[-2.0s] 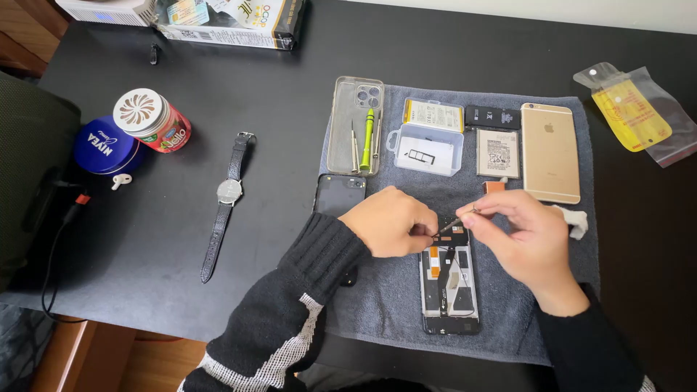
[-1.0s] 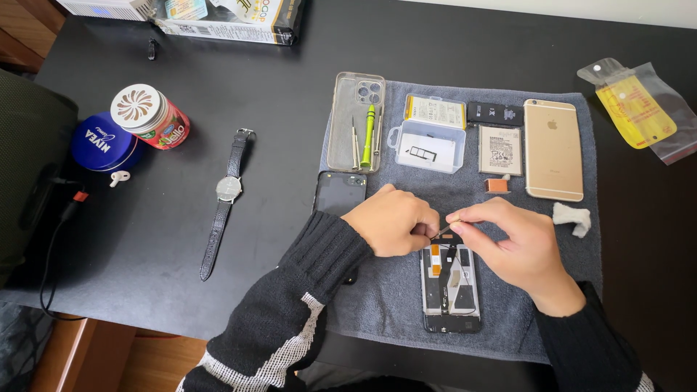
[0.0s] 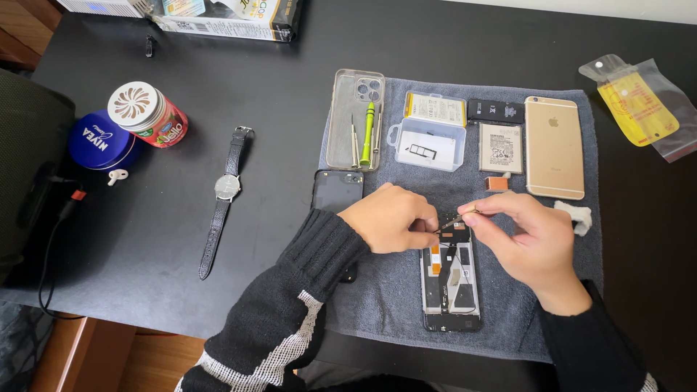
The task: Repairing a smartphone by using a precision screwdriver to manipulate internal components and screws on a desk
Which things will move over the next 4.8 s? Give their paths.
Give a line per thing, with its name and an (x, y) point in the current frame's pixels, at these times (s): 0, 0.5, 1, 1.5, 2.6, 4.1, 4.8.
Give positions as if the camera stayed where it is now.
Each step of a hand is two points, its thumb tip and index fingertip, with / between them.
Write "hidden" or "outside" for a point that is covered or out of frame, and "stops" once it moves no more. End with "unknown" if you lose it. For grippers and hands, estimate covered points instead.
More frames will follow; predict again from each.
silver precision screwdriver: (456, 220) (468, 215) (466, 216) (473, 212) (448, 226) stops
left hand: (434, 239)/(424, 238) (429, 232)/(434, 237) (432, 234)/(435, 235) (435, 230)/(439, 235) (425, 234)/(430, 231) (429, 244)/(427, 239) (421, 241)/(426, 236)
right hand: (468, 215)/(478, 208) (478, 214)/(490, 206) (479, 212)/(490, 205) (482, 208)/(498, 203) (455, 221)/(458, 220) stops

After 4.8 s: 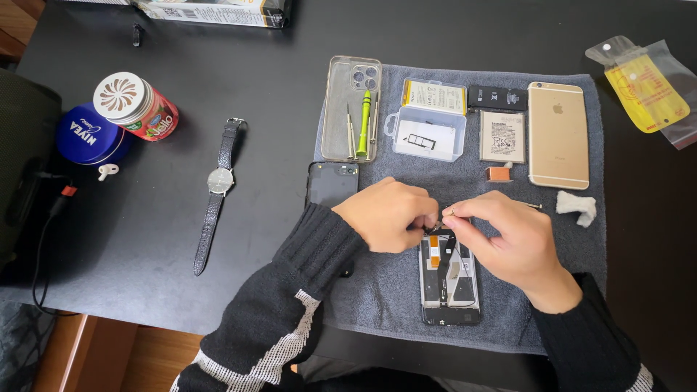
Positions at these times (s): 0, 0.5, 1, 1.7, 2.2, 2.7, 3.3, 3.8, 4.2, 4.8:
left hand: (419, 234)/(424, 229) (416, 228)/(422, 223) (420, 217)/(418, 215) (421, 219)/(422, 206) stops
right hand: (450, 214)/(454, 214) (449, 215)/(453, 215) (445, 219)/(445, 218) stops

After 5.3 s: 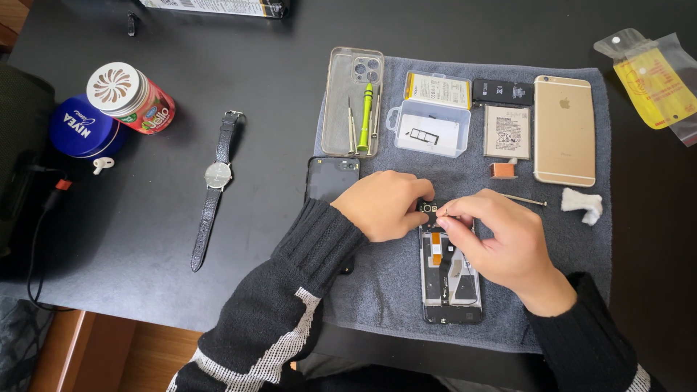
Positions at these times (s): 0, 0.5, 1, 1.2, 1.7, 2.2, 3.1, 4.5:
silver precision screwdriver: (442, 215) (445, 212) (492, 180) (514, 142) (470, 109) (463, 108) (516, 197) (513, 205)
left hand: (424, 215)/(427, 202) (423, 216)/(427, 203) (424, 216)/(426, 203) (425, 216)/(425, 204) (423, 216)/(423, 205) (423, 217)/(423, 205) (430, 212)/(437, 197) (461, 220)/(458, 220)
right hand: (444, 213)/(445, 211) (444, 212)/(446, 209) (502, 175)/(527, 171) (514, 138)/(544, 126) (479, 102)/(487, 97) (473, 101)/(480, 98) (535, 191)/(559, 189) (527, 203)/(551, 202)

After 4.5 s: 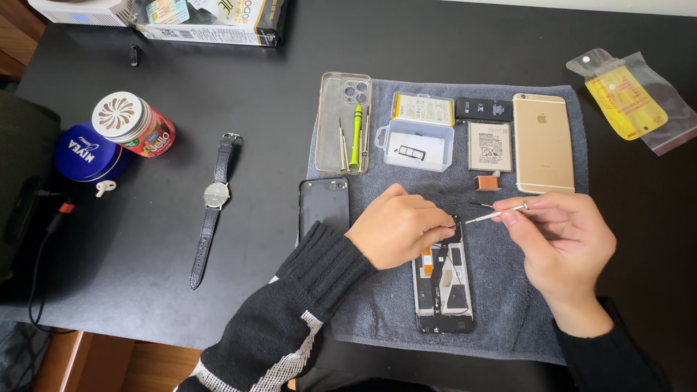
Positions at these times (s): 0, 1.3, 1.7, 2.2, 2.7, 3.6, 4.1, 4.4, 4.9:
silver precision screwdriver: (497, 215) (512, 214) (514, 216) (517, 216) (524, 213) (515, 230) (509, 234) stops
black phone back cover: (323, 216) (334, 233) (343, 234) (359, 221) stops
left hand: (450, 230)/(447, 231) (365, 226)/(365, 235) (370, 214)/(362, 223) (444, 237)/(445, 235) (456, 232)/(468, 234) (466, 241)/(477, 238) stops
right hand: (510, 212)/(531, 210) (528, 211)/(554, 210) (531, 213)/(556, 211) (536, 215)/(559, 211) (539, 212)/(564, 209) (531, 226)/(553, 221) stops

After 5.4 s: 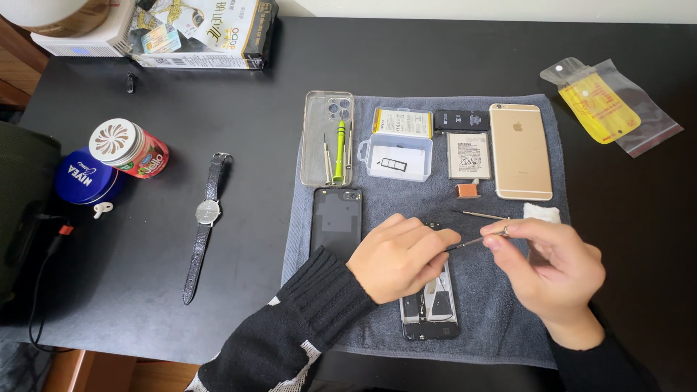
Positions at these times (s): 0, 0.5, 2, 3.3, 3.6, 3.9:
silver precision screwdriver: (478, 240) (459, 242) (452, 233) stops
left hand: (442, 247)/(454, 240) (440, 249)/(453, 233) (394, 225)/(405, 210) (405, 254)/(403, 227) stops
right hand: (489, 237)/(508, 231) (464, 239)/(471, 233) (457, 231)/(457, 225) (455, 233)/(458, 229) stops

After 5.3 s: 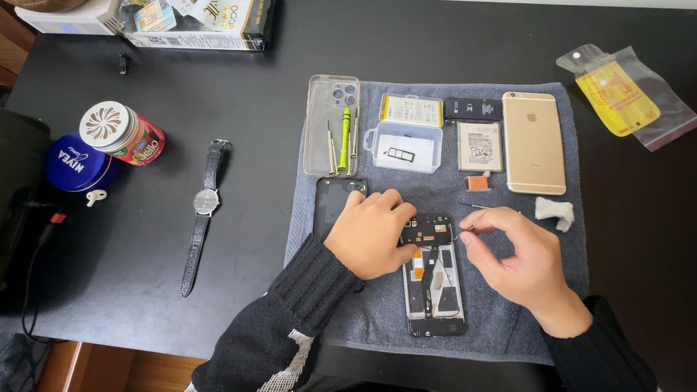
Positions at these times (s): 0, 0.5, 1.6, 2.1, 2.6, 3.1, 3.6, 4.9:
silver precision screwdriver: (464, 231) (463, 231) (466, 227) (475, 228) (488, 155) (448, 126) (442, 129) (460, 209)
right hand: (465, 227)/(472, 227) (467, 226)/(470, 226) (468, 225)/(474, 222) (477, 224)/(492, 212) (499, 156)/(513, 142) (454, 125)/(450, 115) (450, 127)/(444, 120) (475, 213)/(471, 204)

